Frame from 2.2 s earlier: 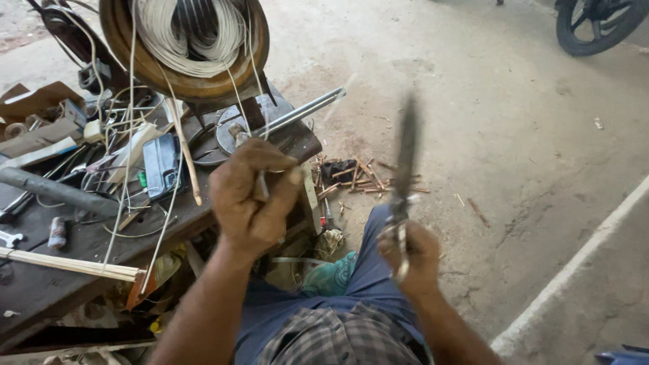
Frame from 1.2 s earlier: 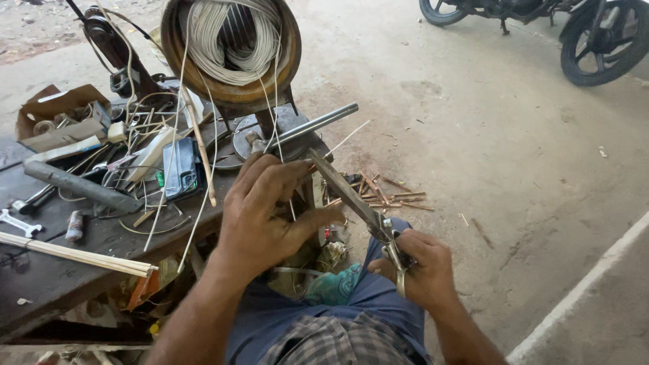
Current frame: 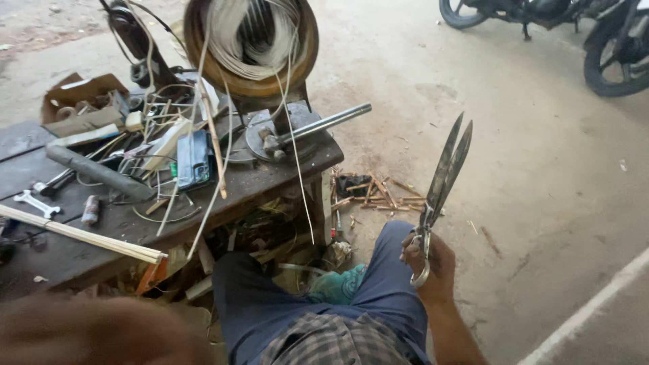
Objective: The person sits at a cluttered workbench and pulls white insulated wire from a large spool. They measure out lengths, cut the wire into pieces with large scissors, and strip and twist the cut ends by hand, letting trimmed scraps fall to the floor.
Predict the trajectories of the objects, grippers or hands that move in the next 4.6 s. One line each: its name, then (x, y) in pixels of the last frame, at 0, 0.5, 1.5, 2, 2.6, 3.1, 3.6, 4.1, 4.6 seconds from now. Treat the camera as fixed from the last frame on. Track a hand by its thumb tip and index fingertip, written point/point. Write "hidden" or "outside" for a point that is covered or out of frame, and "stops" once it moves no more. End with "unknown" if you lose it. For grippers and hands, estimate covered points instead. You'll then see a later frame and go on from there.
large metal scissors: (433, 203) (403, 206) (400, 224) (402, 222) (382, 198) (391, 199) stops
white insulated wire: (296, 157) (296, 157) (296, 142) (347, 155) (354, 130) (352, 131) (352, 141) (338, 150) (302, 158)
left hand: (178, 317)/(148, 301) (351, 180)/(337, 152) (307, 193)/(320, 187) (353, 159)/(350, 148) (356, 138)/(354, 126) (380, 170)/(352, 131) (376, 170)/(349, 148) (387, 173)/(337, 163) (377, 179)/(318, 176)
right hand: (410, 247)/(407, 245) (384, 250)/(388, 244) (376, 264)/(391, 243) (384, 254)/(388, 237) (361, 244)/(385, 233) (375, 240)/(398, 236) (374, 243)/(396, 239) (369, 240)/(394, 241) (376, 236)/(392, 241)

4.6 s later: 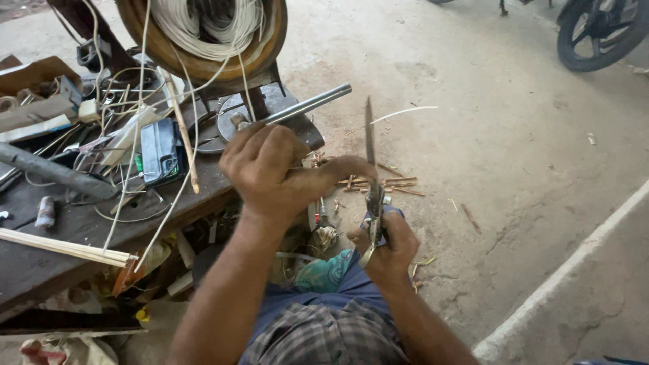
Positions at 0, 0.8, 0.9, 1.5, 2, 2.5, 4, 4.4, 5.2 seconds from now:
large metal scissors: (374, 191) (465, 178) (475, 178) (414, 187) (393, 190) (386, 195) (373, 188) stops
white insulated wire: (274, 147) (214, 136) stops
white insulated wire: (190, 170) (190, 170) (190, 170) (190, 170) (190, 170) (190, 170) (357, 122) (345, 120) (333, 139)
left hand: (357, 168)/(293, 167) (369, 285)/(344, 293) (327, 235)/(316, 241) (128, 19)/(132, 26) (156, 34)/outside (195, 109)/(182, 112) (356, 125)/(354, 116) (366, 155)/(341, 123) (373, 156)/(323, 142)
right hand: (359, 225)/(376, 229) (425, 212)/(421, 216) (428, 211)/(422, 217) (387, 228)/(387, 226) (369, 233)/(374, 228) (365, 239)/(372, 230) (355, 229)/(380, 228) (361, 230)/(374, 231) (352, 230)/(366, 233)

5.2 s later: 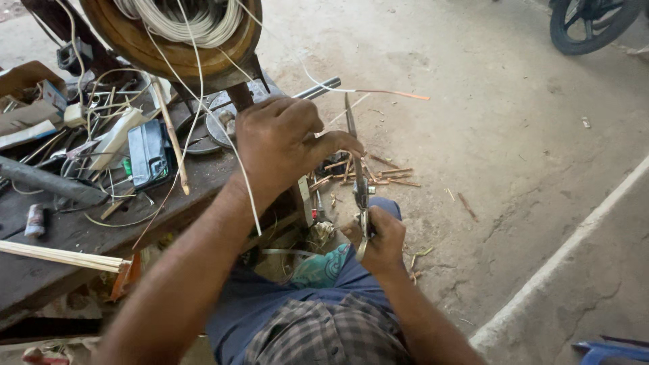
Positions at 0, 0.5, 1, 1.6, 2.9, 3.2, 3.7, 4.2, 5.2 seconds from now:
large metal scissors: (360, 182) (359, 192) (358, 192) (353, 197) (336, 184) (339, 185) (423, 169) (414, 163) (362, 179)
white insulated wire: (314, 132) (312, 130) (308, 128) (303, 139) hidden hidden hidden (282, 112) (282, 112)
left hand: (360, 148)/(308, 136) (311, 135)/(304, 130) (338, 161)/(306, 127) (338, 162)/(297, 143) (424, 179)/(407, 155) (399, 180)/(386, 163) (331, 215)/(330, 209) (276, 177)/(270, 164) outside
right hand: (345, 224)/(359, 226) (349, 237)/(373, 224) (349, 235)/(374, 229) (343, 238)/(364, 236) (347, 239)/(347, 227) (349, 231)/(351, 224) (402, 205)/(391, 210) (399, 205)/(380, 205) (347, 221)/(352, 228)

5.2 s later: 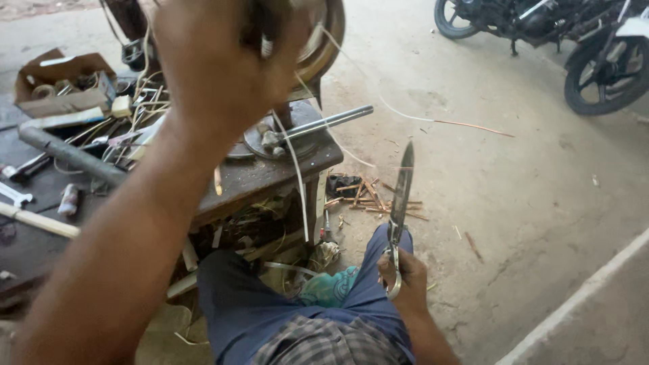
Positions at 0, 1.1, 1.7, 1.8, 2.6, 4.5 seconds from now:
large metal scissors: (396, 218) (384, 228) stops
left hand: outside (310, 13)/outside (324, 10)/(321, 1) (312, 13)/(309, 9) outside outside
right hand: (378, 258)/(380, 265) (371, 265)/(375, 274) stops

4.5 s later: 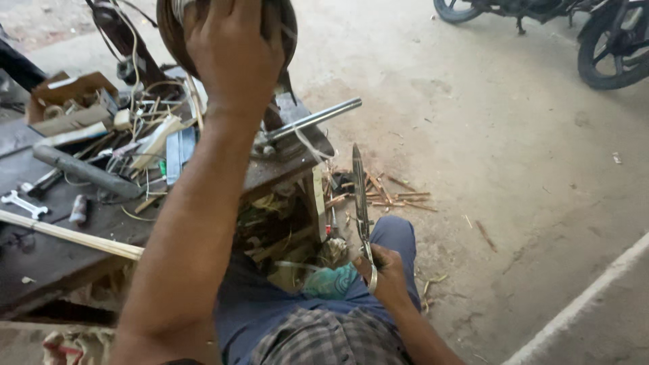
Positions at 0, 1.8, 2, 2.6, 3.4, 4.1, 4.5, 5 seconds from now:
large metal scissors: (362, 218) (361, 224) (359, 222) (361, 226) (375, 235) (393, 223) (363, 226) (354, 222)
white insulated wire: (263, 166) (263, 166) (263, 166) (263, 166) (263, 166) (302, 137) (284, 153) (290, 150)
right hand: (352, 256)/(359, 265) (352, 260)/(361, 270) (351, 260)/(359, 270) (348, 264)/(360, 270) (350, 277)/(361, 260) (357, 255)/(376, 235) (338, 264)/(351, 242) (329, 254)/(345, 238)

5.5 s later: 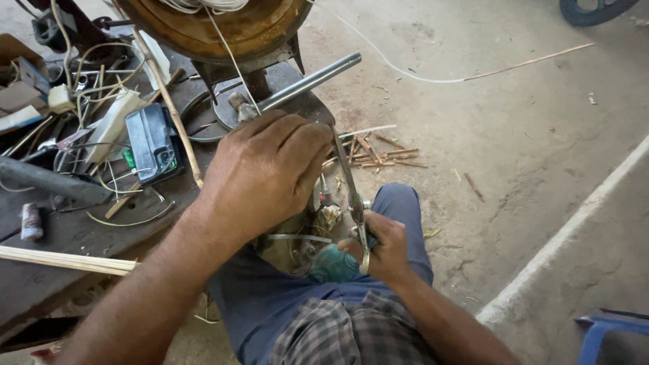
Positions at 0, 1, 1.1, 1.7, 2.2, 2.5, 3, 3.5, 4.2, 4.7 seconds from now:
large metal scissors: (354, 201) (353, 197) (353, 194) (351, 200) (349, 206) (346, 201) (416, 184) (358, 202) (349, 203) (369, 195)
white insulated wire: (324, 139) (310, 132) (311, 136) (309, 132) (292, 150) (292, 146) (286, 149) (294, 148) (274, 151) (276, 159)
left hand: (329, 150)/(322, 133) (364, 168)/(310, 145) (363, 168)/(308, 152) (348, 183)/(308, 141) (340, 163)/(292, 160) (349, 170)/(288, 165) (335, 158)/(299, 150) (312, 154)/(308, 142) (333, 178)/(293, 150) (339, 167)/(287, 161)
right hand: (337, 243)/(357, 229) (341, 241)/(365, 236) (339, 241)/(367, 238) (341, 249)/(368, 239) (338, 250)/(361, 240) (332, 244)/(357, 240) (388, 228)/(390, 215) (353, 254)/(380, 241) (348, 250)/(374, 240) (353, 236)/(366, 234)

